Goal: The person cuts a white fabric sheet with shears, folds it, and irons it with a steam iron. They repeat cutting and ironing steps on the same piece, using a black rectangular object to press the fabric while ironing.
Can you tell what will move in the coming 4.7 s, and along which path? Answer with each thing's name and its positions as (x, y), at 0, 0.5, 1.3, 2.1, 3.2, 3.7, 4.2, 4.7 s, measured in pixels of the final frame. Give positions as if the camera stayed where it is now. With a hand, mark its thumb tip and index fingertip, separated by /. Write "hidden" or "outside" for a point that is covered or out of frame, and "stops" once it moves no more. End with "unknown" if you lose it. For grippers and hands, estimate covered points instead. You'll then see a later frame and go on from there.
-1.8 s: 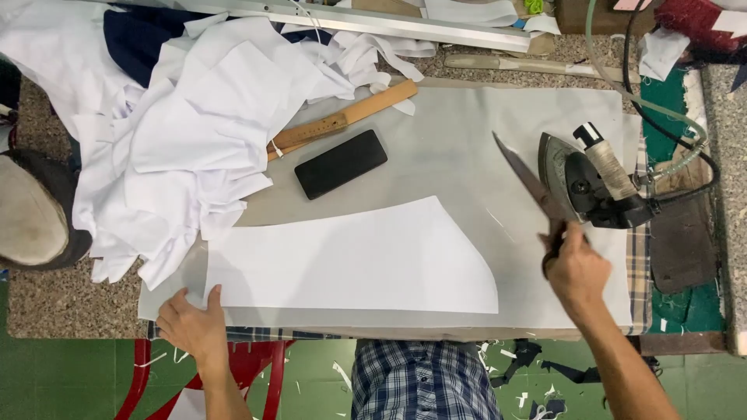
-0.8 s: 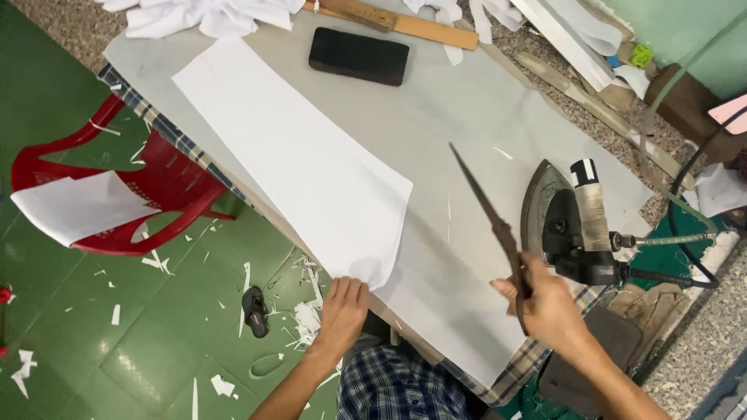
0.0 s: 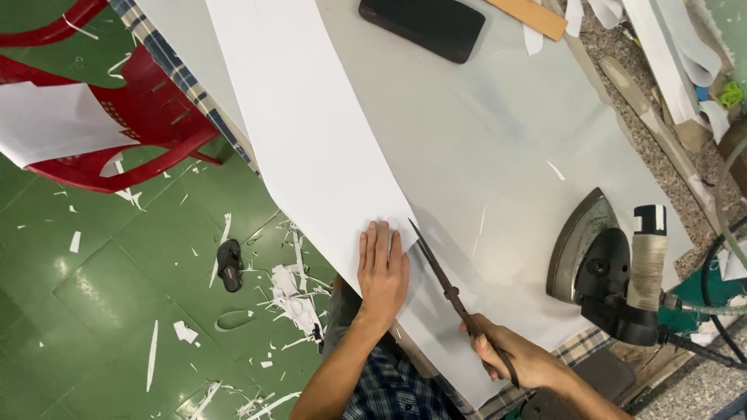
large metal shears: (452, 294) (457, 291) (452, 285) (450, 281) (435, 256) (421, 233) (410, 211) (410, 205)
left hand: (397, 247)/(398, 234) (409, 248)/(411, 242) (411, 249)/(412, 240) (412, 248)/(412, 239) (411, 252)/(409, 241) (407, 253)/(407, 244) (403, 253)/(403, 247) (401, 254)/(400, 248)
right hand: (473, 332)/(455, 338) (473, 332)/(461, 327) (463, 325)/(455, 322) (460, 322)/(454, 320) (444, 296)/(439, 296) (421, 274)/(424, 280) (412, 249)/(419, 259) (411, 242)/(415, 252)

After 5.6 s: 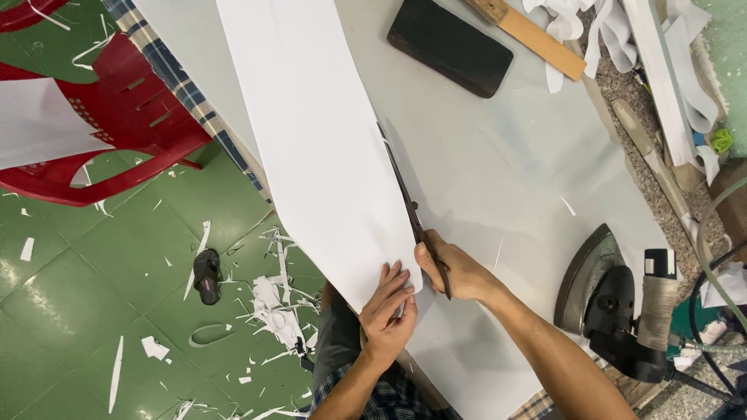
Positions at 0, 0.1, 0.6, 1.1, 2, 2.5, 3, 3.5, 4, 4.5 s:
large metal shears: (412, 208) (412, 206) (410, 204) (397, 180) (396, 166) (474, 278) (427, 341) (409, 347) (361, 383) (358, 346)
left hand: (412, 292)/(412, 288) (411, 292)/(411, 289) (410, 293)/(410, 289) (404, 296)/(406, 292) (405, 296)/(406, 293) (410, 300)/(407, 288) (406, 297)/(406, 289) (407, 311)/(409, 300) (394, 307)/(394, 305) (391, 309)/(392, 310)
right hand: (412, 245)/(423, 261) (410, 243)/(421, 258) (404, 240)/(413, 258) (394, 212)/(402, 231) (388, 196)/(400, 219) (491, 340)/(474, 329) (449, 399)/(426, 394) (417, 400)/(398, 396) outside (359, 393)/(341, 375)

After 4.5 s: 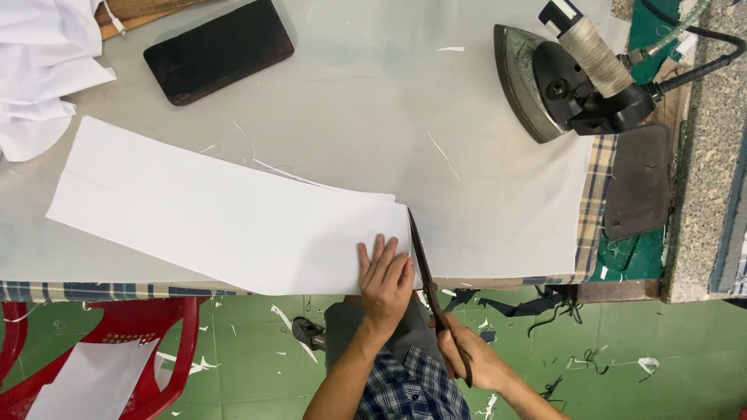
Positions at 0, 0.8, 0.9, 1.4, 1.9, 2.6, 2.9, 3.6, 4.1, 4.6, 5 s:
large metal shears: (431, 288) (456, 238) (452, 206) (409, 82) (391, 57) stops
white fabric sleeve piece: (239, 222) (254, 221) (257, 223) (269, 222) (269, 222) (284, 224) (269, 231) outside outside (109, 366) (109, 366)
left hand: (407, 256)/(407, 257) (379, 269)/(375, 262) (341, 262)/(336, 256) (202, 294)/(197, 286) (219, 268)/(219, 252) (326, 330)/(337, 301) (345, 277)/(359, 263) outside outside outside (58, 338)/(21, 333)
right hand: (439, 334)/(423, 329) (442, 293)/(458, 269) (434, 266)/(458, 246) (414, 144)/(409, 109) (438, 294)/(425, 296) (386, 312)/(393, 299) (396, 317)/(401, 295) (12, 328)/outside outside (148, 352)/(139, 344) (291, 253)/(271, 243)

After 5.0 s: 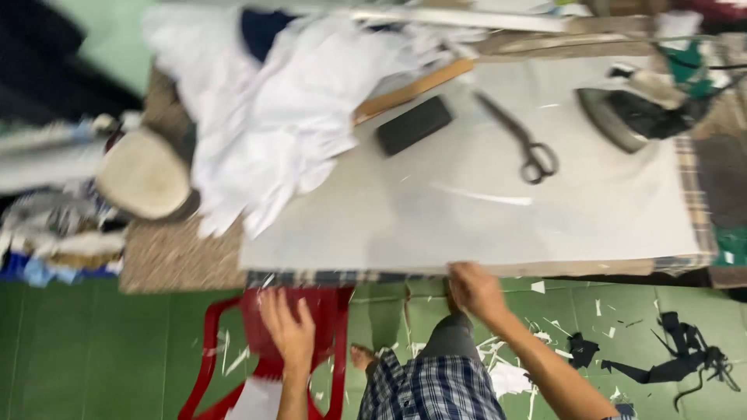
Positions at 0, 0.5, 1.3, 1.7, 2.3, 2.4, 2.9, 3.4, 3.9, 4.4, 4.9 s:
large metal shears: (521, 135) (538, 169) (571, 123) stops
white fabric sleeve piece with slit: hidden hidden hidden hidden (468, 195) (507, 225) (533, 222) (533, 222) (533, 222) (512, 229) (514, 165)
crumpled white fabric piece: (306, 99) (306, 99) (306, 99) (306, 99) (444, 169) (506, 194) (532, 206) (687, 181) (368, 123) (511, 101) (511, 101)
black rectangular phone: (413, 125) (413, 125) (429, 123) (452, 116) stops
steam iron: (630, 111) (630, 111) (630, 111) (630, 111) (630, 111) (630, 111) (630, 111) (630, 111) (630, 111) (682, 169) (701, 165)
left hand: (300, 304)/(283, 294) (499, 201)/(494, 172) (451, 143)/(439, 124) (385, 156)/(382, 143) (531, 223)/(534, 219) (561, 279)/(580, 256) (464, 215)/(445, 179) (500, 239)/(472, 178) (361, 174)/(313, 154) (419, 195)/(409, 198) (349, 168)/(342, 176)
right hand: (458, 277)/(447, 266) (560, 196)/(557, 182) (430, 227)/(430, 206) unknown

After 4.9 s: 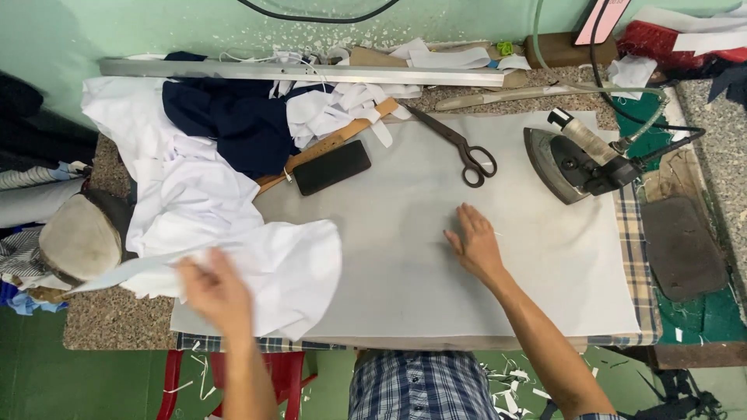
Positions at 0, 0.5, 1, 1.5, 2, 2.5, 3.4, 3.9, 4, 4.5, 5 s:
white fabric sleeve piece with slit: (263, 271) (383, 270) (372, 275) (393, 270) (432, 287) (394, 208) (397, 247) (399, 222) (399, 221) (406, 257) (401, 278)
left hand: (214, 255)/(210, 263) (418, 298)/(420, 281) (288, 240)/(274, 230) (352, 210)/(351, 197) (390, 224)/(400, 213) (236, 207)/(242, 198) (309, 308)/(315, 303) (322, 245)/(310, 227) (329, 272)/(319, 251) (288, 291)/(290, 289) (296, 227)/(294, 223)
right hand: (446, 232)/(458, 210) (533, 248)/(544, 238) (410, 263)/(427, 238) (495, 229)/(482, 208) (494, 231)/(488, 222) (605, 192)/(570, 172) (513, 300)/(502, 299) (488, 243)/(487, 228) (498, 252)/(492, 241) (521, 283)/(516, 276) (516, 242)/(517, 235)

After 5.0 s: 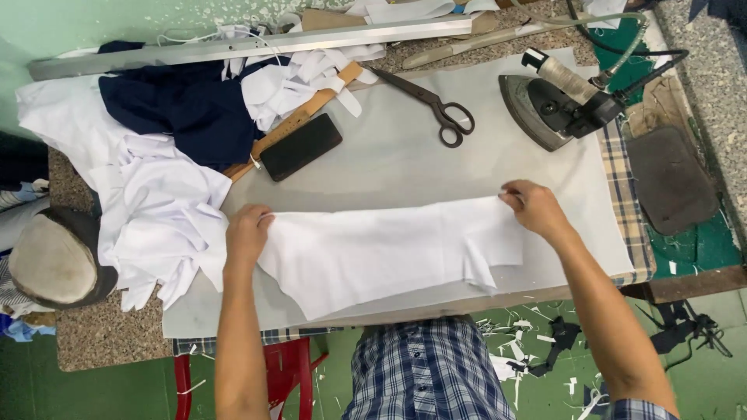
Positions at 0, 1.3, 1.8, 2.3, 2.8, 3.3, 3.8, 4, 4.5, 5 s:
white fabric sleeve piece with slit: (385, 251) (386, 242) (381, 236) stops
left hand: (272, 214)/(269, 210) (336, 238)/(323, 230) (323, 217)/(311, 210) (319, 219)/(306, 213) (329, 244)/(317, 238) (360, 239)/(350, 229) (368, 249)/(358, 238) (328, 230)/(317, 221) (299, 248)/(294, 243) (346, 280)/(332, 271)
right hand: (501, 196)/(502, 188) (429, 258)/(433, 250) (431, 221)/(437, 209) (449, 215)/(455, 198) (498, 242)/(504, 232) (443, 244)/(442, 230) (460, 212)/(469, 196) (452, 217)/(460, 202) stops

